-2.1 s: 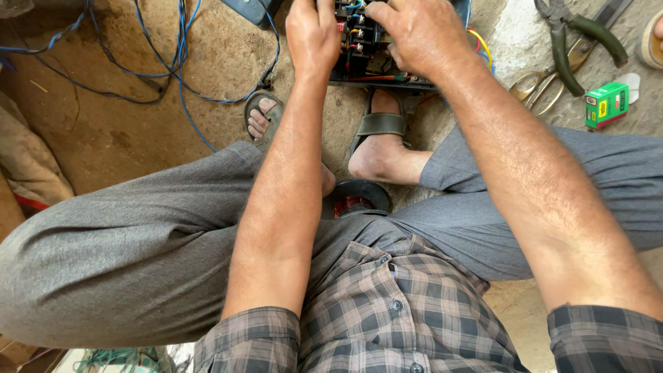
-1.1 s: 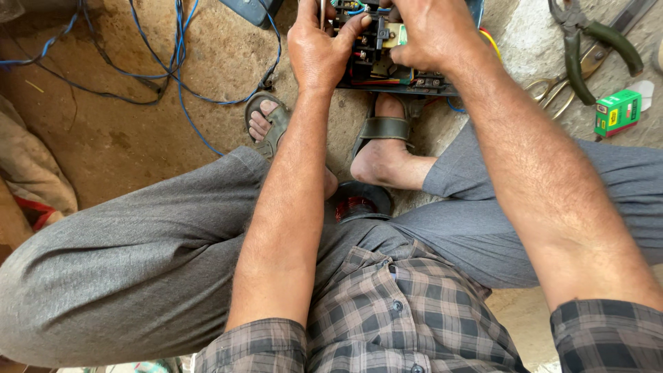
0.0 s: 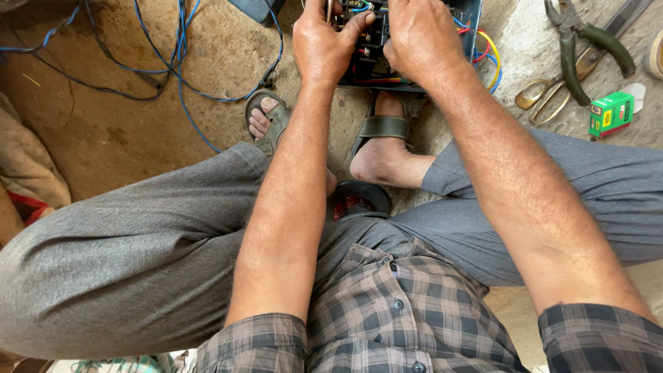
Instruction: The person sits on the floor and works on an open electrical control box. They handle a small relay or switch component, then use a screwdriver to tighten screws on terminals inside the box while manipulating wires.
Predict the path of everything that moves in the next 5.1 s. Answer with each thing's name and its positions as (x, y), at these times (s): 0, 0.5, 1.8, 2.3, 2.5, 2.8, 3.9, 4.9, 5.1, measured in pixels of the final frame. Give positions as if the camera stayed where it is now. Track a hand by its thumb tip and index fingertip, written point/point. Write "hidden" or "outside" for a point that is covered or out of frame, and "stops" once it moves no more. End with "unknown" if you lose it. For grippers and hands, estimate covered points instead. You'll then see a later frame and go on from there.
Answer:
black relay with brass bracket and coil: (377, 31) (378, 31) (396, 25) (463, 24) (490, 21) (489, 22) hidden (394, 29) (392, 29)
left hand: (370, 13)/(335, 13) (369, 14)/(334, 11) (372, 17)/(337, 17) outside (443, 6)/(425, 2) outside/(451, 4) outside/(331, 12) outside/(337, 7) outside/(337, 11)
right hand: (395, 38)/(398, 4) (398, 37)/(395, 1) (400, 50)/(393, 9) outside outside outside unknown

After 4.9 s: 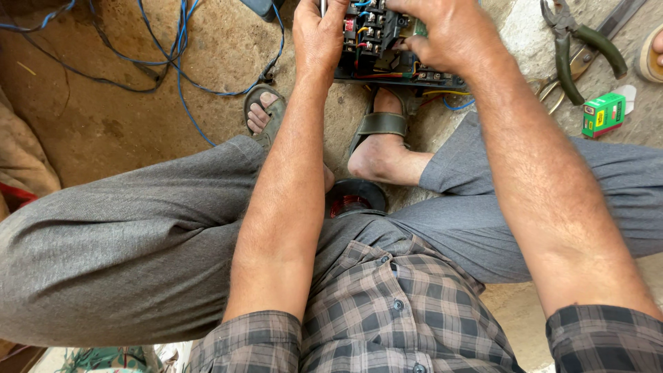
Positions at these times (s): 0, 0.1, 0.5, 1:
left hand: outside/(338, 5) outside/(338, 10) outside/(337, 13) (390, 17)/(357, 9)

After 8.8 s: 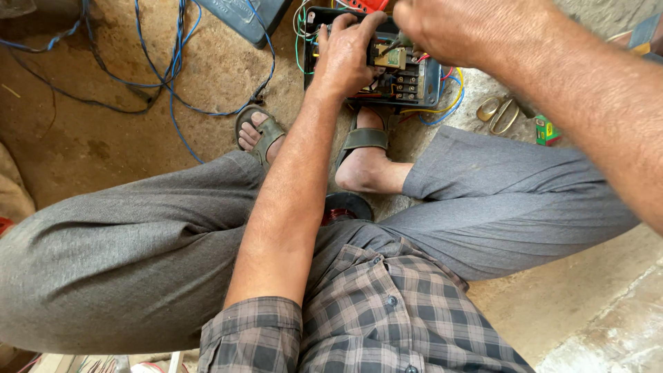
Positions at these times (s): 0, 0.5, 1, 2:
open electrical control box: (381, 70) (381, 70) (381, 70) (379, 55)
black relay with brass bracket and coil: (386, 55) (386, 55) (386, 55) (394, 43)
green-handled screwdriver: (402, 39) (465, 30) (527, 21) (544, 94)
left hand: (371, 69)/(381, 16) (365, 69)/(381, 17) (367, 41)/outside (325, 98)/(320, 88)

